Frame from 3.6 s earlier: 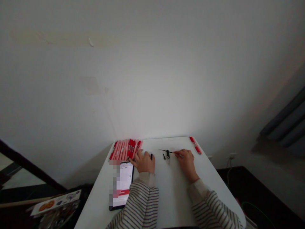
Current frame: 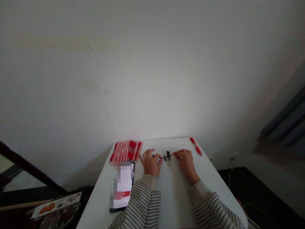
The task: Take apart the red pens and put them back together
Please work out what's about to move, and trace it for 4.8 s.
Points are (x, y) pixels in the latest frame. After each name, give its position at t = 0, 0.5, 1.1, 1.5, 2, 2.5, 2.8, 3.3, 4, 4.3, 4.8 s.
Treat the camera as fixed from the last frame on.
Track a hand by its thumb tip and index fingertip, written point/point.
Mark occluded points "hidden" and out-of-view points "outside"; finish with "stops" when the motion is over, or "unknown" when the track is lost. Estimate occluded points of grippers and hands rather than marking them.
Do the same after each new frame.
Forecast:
thin pen ink refill: (167, 156) (160, 151) (160, 155) stops
left hand: (162, 160)/(161, 159) (157, 157)/(157, 158) (160, 163)/(160, 163) (161, 164)/(160, 164) (157, 159)/(157, 159) (155, 163)/(150, 156) stops
right hand: (176, 155)/(173, 154) (179, 154)/(176, 148) (179, 155)/(177, 145) (179, 154)/(178, 145) (179, 154)/(177, 146) (179, 156)/(175, 153) (179, 156)/(175, 154) (173, 157)/(171, 152) (170, 160)/(167, 156) (170, 159)/(167, 156) (179, 154)/(179, 152)

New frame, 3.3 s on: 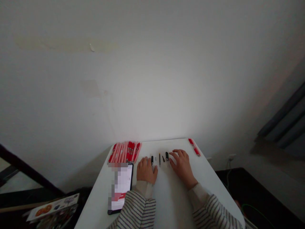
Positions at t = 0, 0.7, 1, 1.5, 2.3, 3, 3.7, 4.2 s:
right hand: (171, 159)/(170, 153) (168, 161)/(165, 157) (168, 161)/(165, 158) (178, 155)/(178, 153) (178, 156)/(178, 156) (172, 158)/(171, 156) (172, 158)/(170, 158) (170, 161)/(168, 158)

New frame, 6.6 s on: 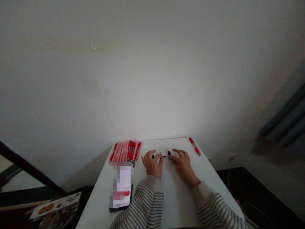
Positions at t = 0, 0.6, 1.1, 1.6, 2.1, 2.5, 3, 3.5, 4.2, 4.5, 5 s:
clear pen barrel with black clip: (169, 154) (173, 159) (177, 157) (176, 157) (174, 158) (173, 158) (175, 157) (176, 156) (176, 157) (174, 158) (171, 158)

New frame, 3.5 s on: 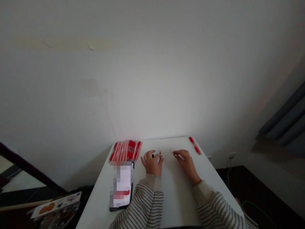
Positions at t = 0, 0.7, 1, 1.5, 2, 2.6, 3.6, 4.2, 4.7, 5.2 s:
thin pen ink refill: (160, 153) (160, 155) (160, 155) (160, 155) (160, 155) (162, 155) (167, 158) (168, 156) stops
right hand: (175, 155)/(173, 153) (174, 155)/(172, 153) (172, 156)/(169, 154) (171, 157)/(167, 155) (175, 157)/(174, 149) (176, 157)/(175, 149) (172, 158)/(170, 157) (174, 157)/(172, 155) stops

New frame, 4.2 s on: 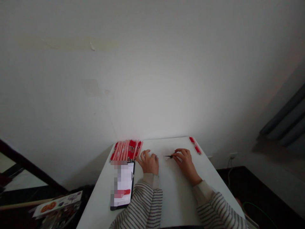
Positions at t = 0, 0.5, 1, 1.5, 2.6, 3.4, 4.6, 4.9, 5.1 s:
black pen grip section: (153, 156) (153, 156) (153, 156) (153, 156) (153, 156) (154, 157) (160, 156) (162, 156) (163, 157)

